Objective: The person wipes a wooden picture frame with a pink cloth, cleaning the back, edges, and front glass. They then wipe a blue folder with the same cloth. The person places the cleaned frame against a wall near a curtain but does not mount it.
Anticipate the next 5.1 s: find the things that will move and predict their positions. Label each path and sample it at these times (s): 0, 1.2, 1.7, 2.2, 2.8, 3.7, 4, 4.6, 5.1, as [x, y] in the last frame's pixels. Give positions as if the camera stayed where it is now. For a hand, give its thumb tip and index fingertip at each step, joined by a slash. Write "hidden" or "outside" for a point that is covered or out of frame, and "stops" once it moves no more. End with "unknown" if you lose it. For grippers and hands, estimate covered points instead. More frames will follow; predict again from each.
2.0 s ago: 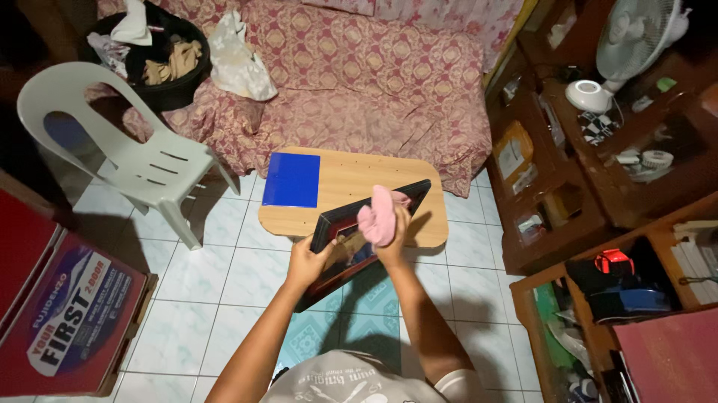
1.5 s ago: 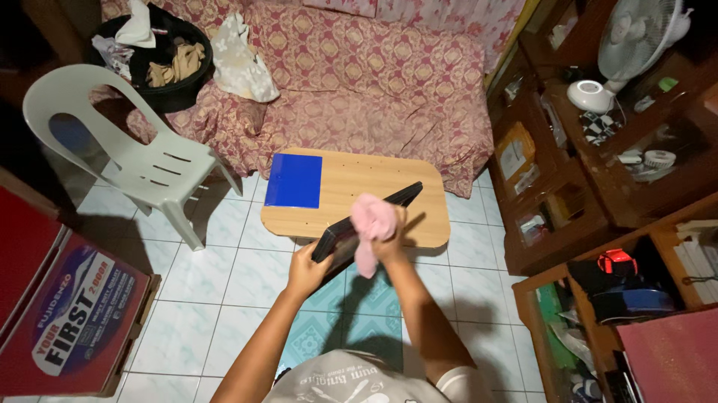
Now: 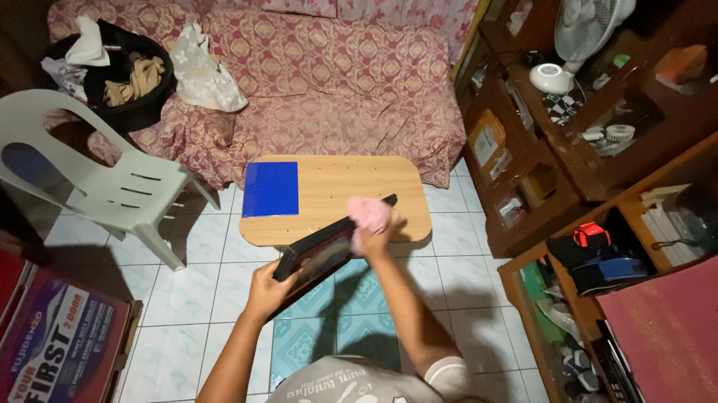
dark wooden picture frame: [325, 255] [331, 236] [336, 221] [337, 219] [327, 244] [328, 251] [328, 241] [311, 267] [321, 268]
pink cloth: [368, 217] [357, 202] [334, 223] [357, 235] [381, 182] [405, 190] [385, 190] [355, 210] [347, 215]
left hand: [297, 273]/[296, 265] [313, 251]/[309, 252] [307, 245]/[304, 248] [312, 243]/[306, 251] [299, 258]/[295, 258] [280, 270]/[275, 261] [288, 264]/[250, 228] [322, 249]/[318, 233] [317, 255]/[309, 242]
right hand: [364, 222]/[390, 204] [350, 199]/[347, 205] [320, 228]/[332, 206] [353, 221]/[359, 215] [371, 186]/[372, 179] [393, 187]/[400, 172] [370, 200]/[372, 189] [344, 222]/[349, 210] [342, 226]/[356, 214]

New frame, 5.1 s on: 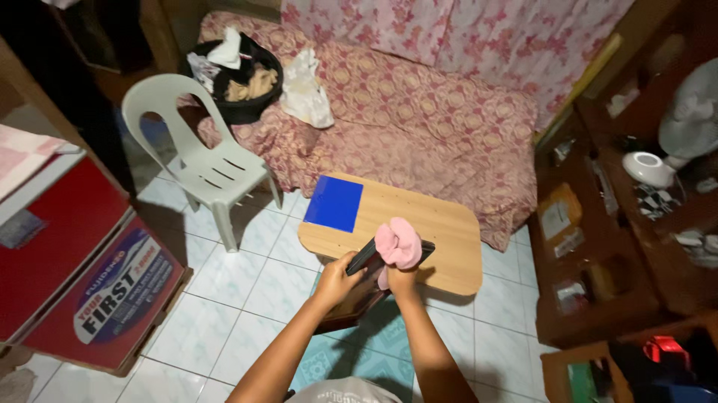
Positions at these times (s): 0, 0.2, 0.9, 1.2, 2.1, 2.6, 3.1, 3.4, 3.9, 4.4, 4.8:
dark wooden picture frame: [361, 284] [351, 279] [332, 281] [321, 285] [346, 351] outside outside outside outside outside outside
pink cloth: [398, 244] [399, 241] [367, 237] [383, 239] [436, 334] outside outside outside outside outside outside
left hand: [364, 270]/[360, 256] [352, 268]/[348, 253] [330, 271]/[326, 257] [321, 271]/[320, 256] [357, 339]/[362, 316] outside outside outside outside outside outside
right hand: [391, 253]/[407, 245] [386, 248]/[406, 239] [361, 239]/[371, 229] [372, 240]/[379, 234] [430, 322]/[445, 318] outside outside outside outside outside outside

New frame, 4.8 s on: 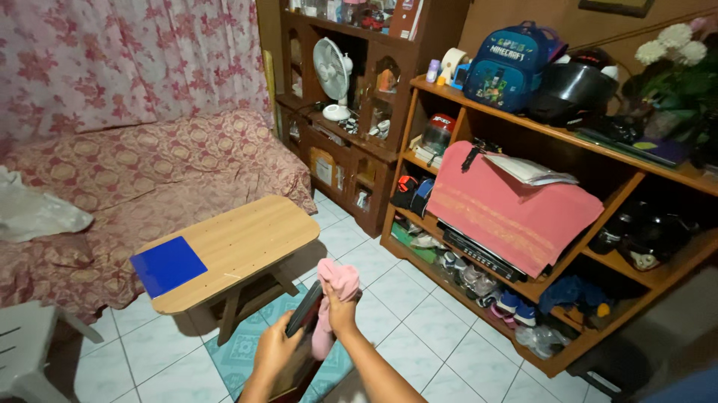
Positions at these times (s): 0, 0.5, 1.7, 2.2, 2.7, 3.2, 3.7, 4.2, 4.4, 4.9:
dark wooden picture frame: [301, 345] [305, 345] [300, 345] [303, 345] [299, 344] [275, 351] [258, 358] [246, 364] [247, 360] [238, 362]
pink cloth: [337, 281] [338, 281] [336, 280] [331, 280] [324, 280] [304, 281] [286, 285] [271, 288] [271, 285] [260, 283]
left hand: [303, 328]/[297, 312] [304, 329]/[299, 313] [301, 325]/[296, 310] [301, 326]/[296, 310] [296, 326]/[290, 314] [273, 332]/[267, 316] [254, 340]/[246, 326] [240, 345]/[231, 330] [239, 345]/[230, 331] [238, 337]/[224, 322]
right hand: [329, 284]/[334, 271] [329, 283]/[331, 272] [328, 280]/[334, 271] [321, 283]/[330, 273] [314, 284]/[319, 280] [296, 284]/[301, 276] [277, 288]/[284, 283] [263, 290]/[266, 285] [261, 290]/[267, 283] [247, 293]/[256, 285]

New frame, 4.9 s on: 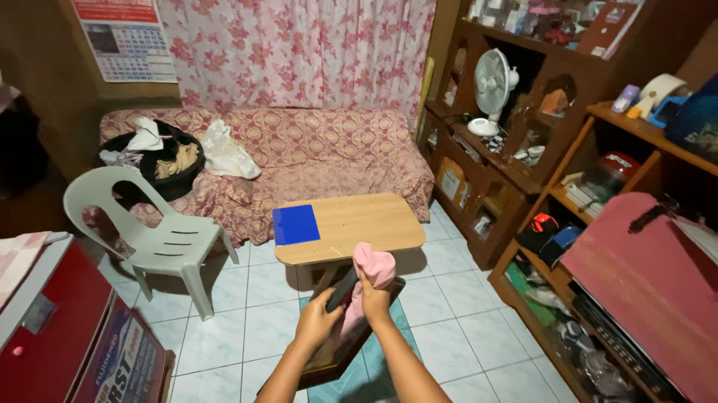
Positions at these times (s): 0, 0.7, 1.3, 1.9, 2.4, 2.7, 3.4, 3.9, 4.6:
dark wooden picture frame: [335, 328] [338, 333] [348, 337] [353, 333] [363, 331] [366, 330] [362, 329] [369, 315] [362, 276]
pink cloth: [374, 268] [360, 271] [379, 284] [407, 286] [410, 286] [419, 286] [382, 284] [369, 280] [367, 281]
left hand: [343, 306]/[335, 289] [347, 306]/[341, 290] [352, 311]/[349, 294] [356, 317]/[351, 299] [365, 316]/[362, 299] [363, 317]/[362, 301] [363, 312]/[356, 298] [364, 306]/[356, 298] [349, 301]/[341, 290]
right hand: [360, 271]/[369, 268] [349, 284]/[366, 265] [369, 292]/[371, 290] [399, 283]/[410, 277] [405, 284]/[410, 275] [413, 284]/[424, 277] [371, 289]/[384, 276] [365, 285]/[379, 261] [357, 283]/[355, 271]

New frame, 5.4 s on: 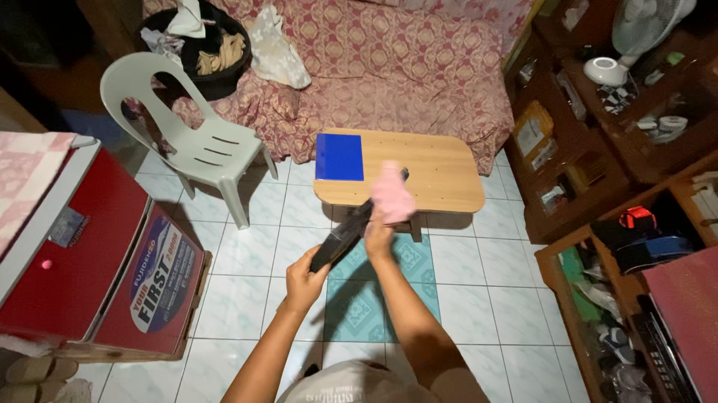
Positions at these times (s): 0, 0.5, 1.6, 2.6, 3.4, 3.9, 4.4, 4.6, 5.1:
dark wooden picture frame: [350, 232] [343, 196] [341, 165] [330, 158] [268, 147] [244, 153] [219, 93] [217, 80] [210, 65]
pink cloth: [392, 196] [366, 166] [352, 169] [348, 163] [307, 178] [270, 141] [263, 146] [262, 148] [241, 124]
left hand: [327, 260]/[322, 243] [324, 234]/[316, 218] [337, 198]/[325, 187] [321, 196]/[309, 188] [265, 181]/[252, 168] [244, 184]/[231, 172] [223, 133]/[207, 123] [223, 117]/[208, 110] [210, 98]/[197, 93]
right hand: [381, 208]/[379, 199] [365, 173]/[365, 172] [345, 184]/[334, 182] [346, 153]/[335, 149] [316, 152]/[307, 158] [265, 126]/[258, 133] [259, 117]/[256, 133] [255, 120]/[255, 139] [230, 95]/[215, 107]

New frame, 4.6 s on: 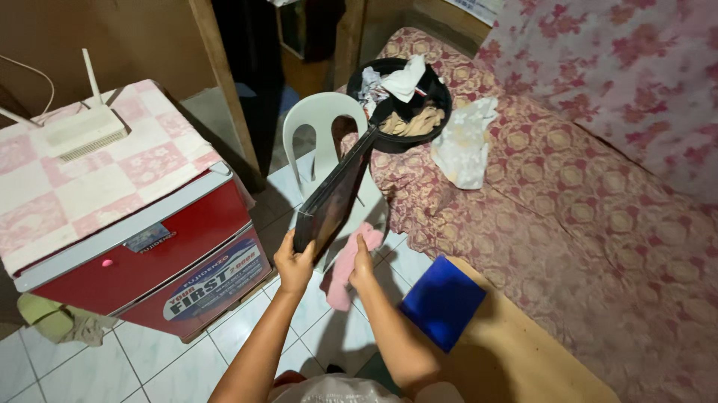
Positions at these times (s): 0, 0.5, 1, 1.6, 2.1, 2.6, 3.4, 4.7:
dark wooden picture frame: [334, 199] [348, 169] [351, 146] [378, 115] [387, 83] [364, 65] [343, 14] outside
pink cloth: [349, 260] [346, 225] [364, 162] [413, 114] [411, 94] [379, 76] [362, 57] outside
left hand: [311, 240]/[301, 227] [323, 202]/[315, 191] [331, 174]/[330, 159] [370, 147]/[372, 127] [369, 114]/[373, 97] [339, 101]/[337, 90] [318, 48]/[316, 39] outside
right hand: [360, 233]/[352, 242] [357, 192]/[338, 193] [385, 127]/[377, 130] [413, 93]/[407, 93] [415, 67]/[410, 66] [392, 50]/[375, 53] [366, 29]/[359, 34] outside

